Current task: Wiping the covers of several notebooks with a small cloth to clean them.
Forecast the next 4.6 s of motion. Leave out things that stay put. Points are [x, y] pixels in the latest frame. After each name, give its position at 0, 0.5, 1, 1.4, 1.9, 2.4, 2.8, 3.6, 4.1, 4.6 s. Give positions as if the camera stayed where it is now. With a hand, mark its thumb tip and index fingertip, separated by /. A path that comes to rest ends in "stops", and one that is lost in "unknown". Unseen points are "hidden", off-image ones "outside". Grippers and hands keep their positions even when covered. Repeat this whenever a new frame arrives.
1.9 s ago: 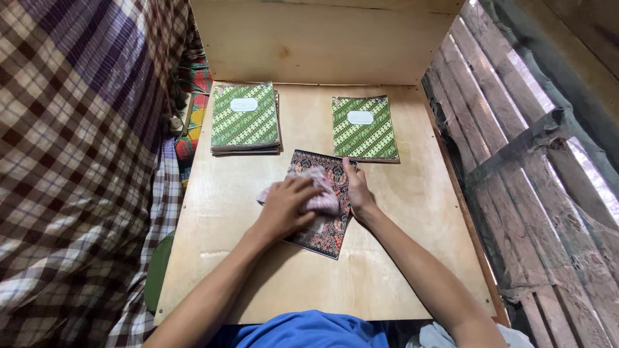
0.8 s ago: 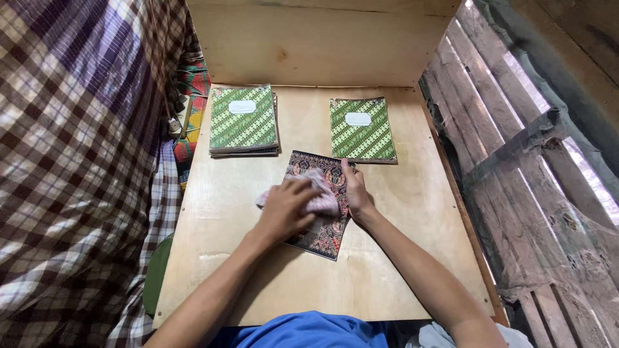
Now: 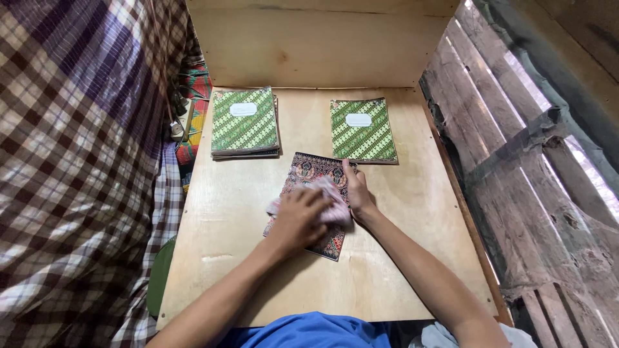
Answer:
dark batik patterned notebook: [312, 203] [318, 191] [317, 192] [317, 191] [317, 192] [317, 192] [318, 188] [315, 191] [319, 183] [321, 183]
pink checkered cloth: [317, 204] [305, 195] [290, 192] [304, 194] [315, 204] [321, 210] [323, 213] [305, 195] [313, 201] [320, 210]
left hand: [323, 230]/[331, 201] [313, 218]/[316, 191] [305, 209]/[303, 183] [313, 218]/[318, 191] [320, 231]/[329, 203] [321, 235]/[334, 209] [324, 238]/[335, 210] [310, 221]/[319, 193] [315, 228]/[326, 201] [322, 236]/[334, 210]
right hand: [348, 161]/[343, 173] [362, 157]/[353, 164] [357, 156]/[339, 164] [357, 156]/[340, 167] [357, 157]/[343, 168] [357, 157]/[341, 170] [363, 156]/[356, 164] [355, 152]/[337, 163] [367, 149]/[337, 152] [365, 150]/[339, 150]

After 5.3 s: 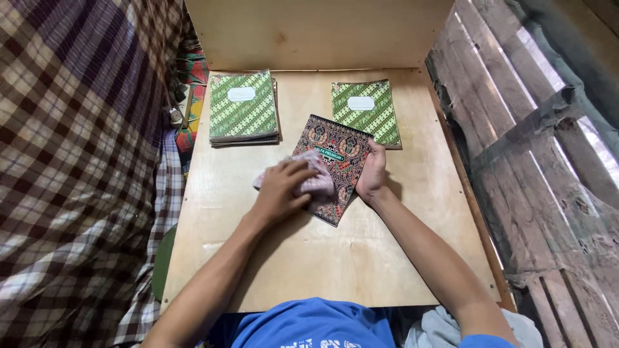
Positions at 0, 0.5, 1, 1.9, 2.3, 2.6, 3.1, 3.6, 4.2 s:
dark batik patterned notebook: [326, 167] [326, 169] [326, 173] [325, 185] [327, 189] [329, 194] stops
pink checkered cloth: [301, 175] [314, 186] [331, 207] [313, 187] [298, 177] [328, 200] [322, 194] [299, 167] [305, 168]
left hand: [310, 201]/[316, 173] [319, 211]/[328, 185] [331, 237]/[349, 208] [318, 210]/[324, 182] [311, 201]/[315, 174] [328, 226]/[342, 199] [325, 218]/[334, 189] [305, 196]/[314, 168] [305, 198]/[317, 166]
right hand: [373, 138]/[354, 132] [370, 135]/[340, 135] [371, 132]/[339, 130] [355, 134]/[323, 137] [354, 133]/[320, 140] [349, 136]/[315, 145] [344, 140]/[309, 149] [342, 137]/[311, 154] [347, 137]/[313, 153]

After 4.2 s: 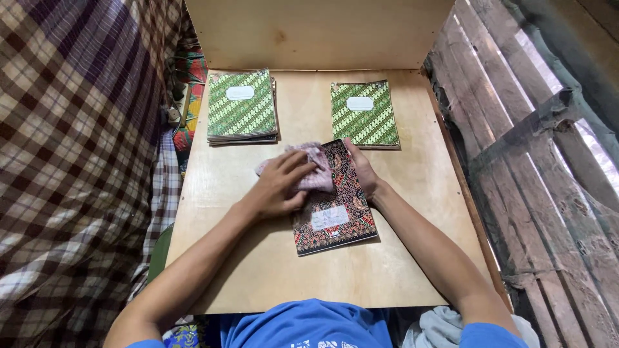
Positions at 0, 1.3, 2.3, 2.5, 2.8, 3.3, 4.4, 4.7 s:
pink checkered cloth: [303, 167] [332, 199] [306, 172] [322, 188] [331, 206] [337, 214] [330, 200] [326, 196]
left hand: [302, 197]/[314, 165] [321, 224]/[340, 192] [299, 194]/[309, 164] [311, 210]/[325, 180] [320, 227]/[339, 200] [325, 232]/[344, 205] [318, 219]/[333, 190] [317, 220]/[334, 191]

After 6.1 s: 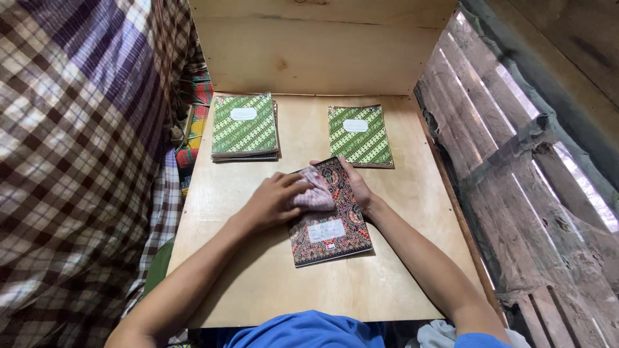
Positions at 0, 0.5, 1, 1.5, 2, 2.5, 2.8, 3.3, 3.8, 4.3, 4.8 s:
pink checkered cloth: [308, 191] [326, 220] [334, 233] [321, 209] [305, 190] [321, 209] [321, 209] [303, 189] [310, 197] [325, 214] [329, 220]
left hand: [298, 214]/[312, 186] [316, 240]/[335, 214] [322, 251]/[344, 226] [310, 229]/[323, 200] [297, 213]/[310, 185] [308, 230]/[326, 203] [311, 231]/[325, 202] [295, 209]/[306, 182] [300, 218]/[313, 190] [313, 235]/[331, 207] [320, 240]/[335, 211]
right hand: [341, 153]/[307, 164] [340, 153]/[307, 164] [341, 153]/[309, 164] [340, 153]/[308, 162] [342, 153]/[309, 163] [342, 153]/[309, 163] [351, 149]/[317, 154] stops

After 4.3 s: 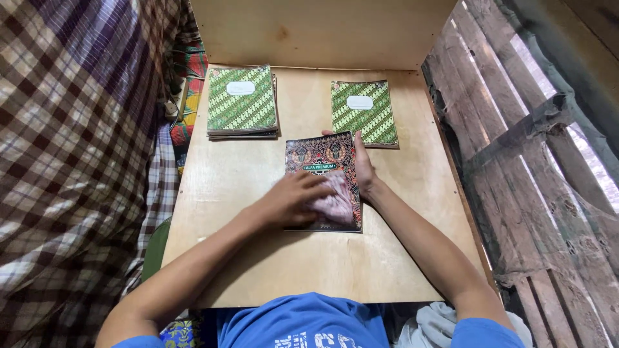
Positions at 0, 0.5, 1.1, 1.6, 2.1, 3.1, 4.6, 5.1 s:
pink checkered cloth: [327, 197] [331, 203] [321, 189] [304, 172] [313, 181] [331, 204] [327, 196] [319, 188]
left hand: [314, 218]/[333, 191] [321, 224]/[337, 195] [310, 208]/[323, 179] [296, 194]/[308, 165] [301, 202]/[316, 174] [322, 224]/[337, 197] [315, 219]/[333, 191] [306, 209]/[322, 180]

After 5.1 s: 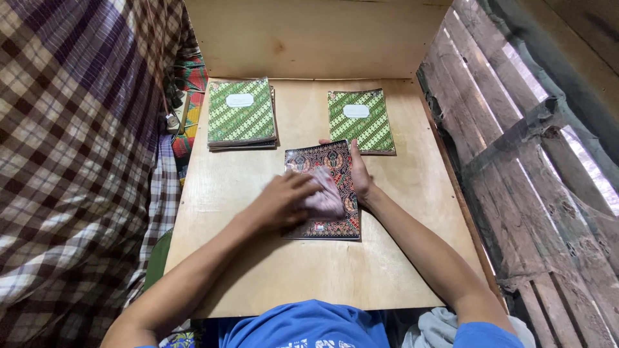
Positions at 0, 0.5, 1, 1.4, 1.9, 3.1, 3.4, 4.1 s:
pink checkered cloth: [317, 194] [297, 175] [321, 199] [312, 190] [301, 179] [309, 185] [330, 209] [333, 217]
left hand: [305, 215]/[320, 187] [288, 195]/[299, 168] [307, 221]/[326, 193] [301, 210]/[314, 181] [292, 201]/[304, 174] [296, 207]/[310, 179] [319, 230]/[335, 201] [321, 239]/[340, 210]

